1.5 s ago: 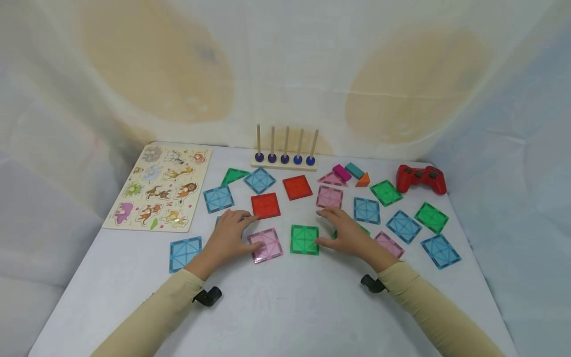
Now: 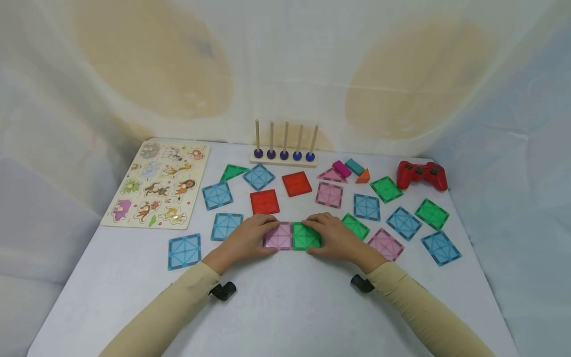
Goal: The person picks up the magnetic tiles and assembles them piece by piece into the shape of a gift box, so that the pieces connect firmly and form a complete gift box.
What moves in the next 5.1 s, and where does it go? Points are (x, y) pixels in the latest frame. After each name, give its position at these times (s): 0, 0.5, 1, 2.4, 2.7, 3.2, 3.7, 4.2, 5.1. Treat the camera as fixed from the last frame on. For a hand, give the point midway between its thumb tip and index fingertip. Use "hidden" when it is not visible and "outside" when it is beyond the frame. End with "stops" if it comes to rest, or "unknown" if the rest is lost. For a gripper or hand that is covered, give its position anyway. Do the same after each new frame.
green square magnetic tile: (354, 228) (354, 228) (354, 228) (351, 229) (351, 229) (346, 231) (338, 234) (334, 235) (326, 240)
right hand: (306, 237) (306, 237) (306, 237) (348, 227) (350, 229) (344, 231) (336, 236) (333, 237) (309, 236)

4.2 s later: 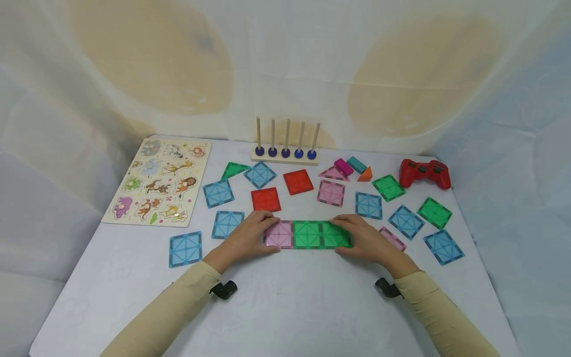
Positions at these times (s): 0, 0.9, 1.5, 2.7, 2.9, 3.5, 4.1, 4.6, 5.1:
pink square magnetic tile: (278, 234) (279, 234) (289, 232) (293, 231) stops
green square magnetic tile: (307, 234) (307, 234) (317, 233) (320, 232) (320, 232) stops
red square magnetic tile: (266, 200) (266, 200) (266, 200) (267, 204) (267, 204) (260, 212) (262, 220) (267, 225) (269, 226)
left hand: (281, 235) (276, 229) (263, 206) (262, 207) (264, 206) (260, 213) (262, 220) (266, 226) (277, 226)
right hand: (334, 236) (310, 234) (320, 233) unknown

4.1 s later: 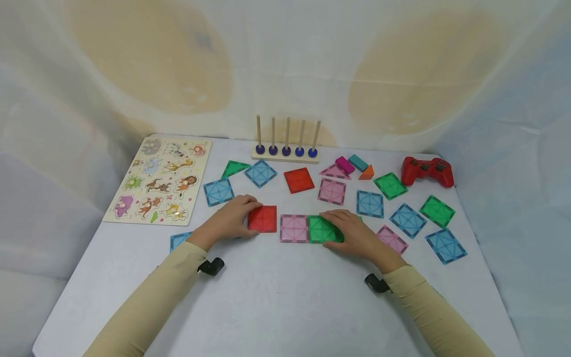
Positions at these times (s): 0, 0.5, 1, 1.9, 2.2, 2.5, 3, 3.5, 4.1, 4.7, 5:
green square magnetic tile: (341, 234) (342, 232) (342, 232) (342, 232) (342, 232) (351, 227) stops
red square magnetic tile: (262, 219) (267, 224) (270, 225) stops
pink square magnetic tile: (392, 240) (392, 240) (392, 240) (392, 240) (392, 240) (392, 240) (392, 240) (386, 240) (384, 238) (364, 250) (358, 256)
left hand: (262, 219) (267, 225) (277, 224) (284, 225) stops
right hand: (323, 230) (324, 228) (324, 227) (325, 227) (325, 228) (333, 228) (366, 230) (382, 238) (379, 238) (356, 250) (349, 258)

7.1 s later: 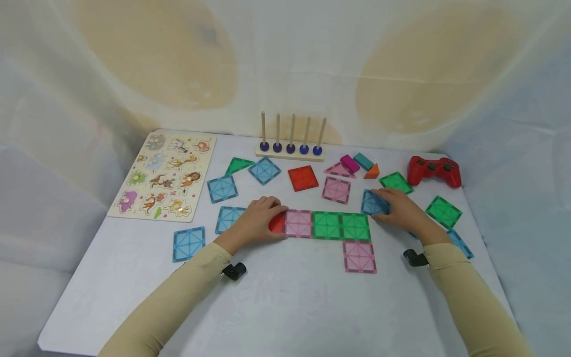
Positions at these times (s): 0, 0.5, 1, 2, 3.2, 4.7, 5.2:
blue square magnetic tile: (376, 203) (367, 212) (346, 237) (329, 258) (337, 249) (330, 253) (330, 253)
pink square magnetic tile: (336, 189) (336, 189) (336, 189) (336, 189) (336, 189) (334, 192) (316, 225)
right hand: (373, 204) (364, 214) (343, 238) (325, 259) (334, 248) (335, 194) (318, 227)

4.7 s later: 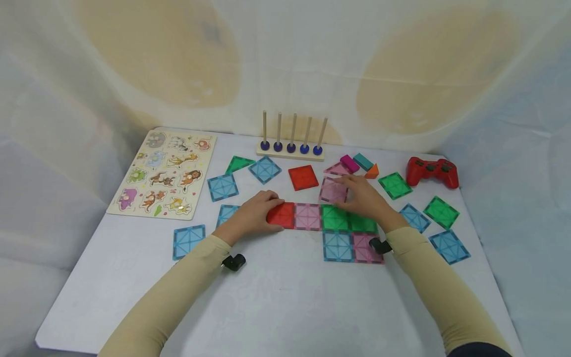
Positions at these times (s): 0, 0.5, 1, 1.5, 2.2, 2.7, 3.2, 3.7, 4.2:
green square magnetic tile: (335, 218) (335, 218) (335, 218) (335, 218) (342, 208) (341, 211) stops
green square magnetic tile: (362, 221) (362, 221) (362, 221) (362, 221) (370, 213) stops
red square magnetic tile: (281, 215) (281, 216) (281, 216) (281, 216) (288, 207) stops
pink square magnetic tile: (368, 248) (368, 248) (368, 248) (368, 248) (380, 236) (373, 252) (373, 252) hidden hidden
pink square magnetic tile: (334, 191) (316, 224) (308, 246) (308, 244) (315, 236) stops
blue square magnetic tile: (227, 214) (227, 214) (227, 214) (227, 214) (227, 214) (240, 219) (274, 229) (292, 233) (289, 232)
left hand: (285, 215) (285, 215) (285, 215) (285, 215) (256, 216) (243, 220) (276, 229) (294, 233) (290, 226)
right hand: (335, 194) (318, 226) (308, 248) (310, 244) (319, 235) (338, 227) unknown

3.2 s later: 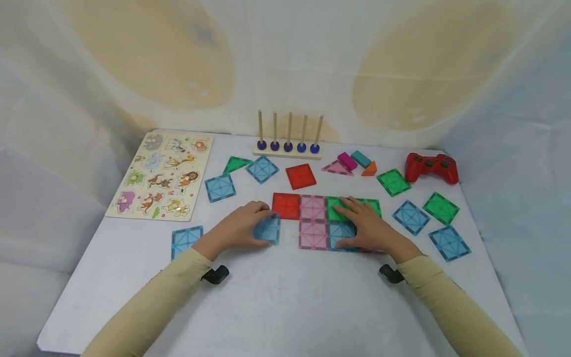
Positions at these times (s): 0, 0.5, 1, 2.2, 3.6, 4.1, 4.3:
pink square magnetic tile: (370, 250) hidden hidden (366, 239) (362, 232) stops
blue square magnetic tile: (267, 229) (285, 233) (282, 233) (277, 235) (277, 230) hidden hidden
blue square magnetic tile: (411, 217) (411, 217) (411, 217) (409, 216) (361, 230) (342, 255) (341, 260)
left hand: (274, 228) (291, 233) (288, 226) (285, 223) (284, 220) unknown

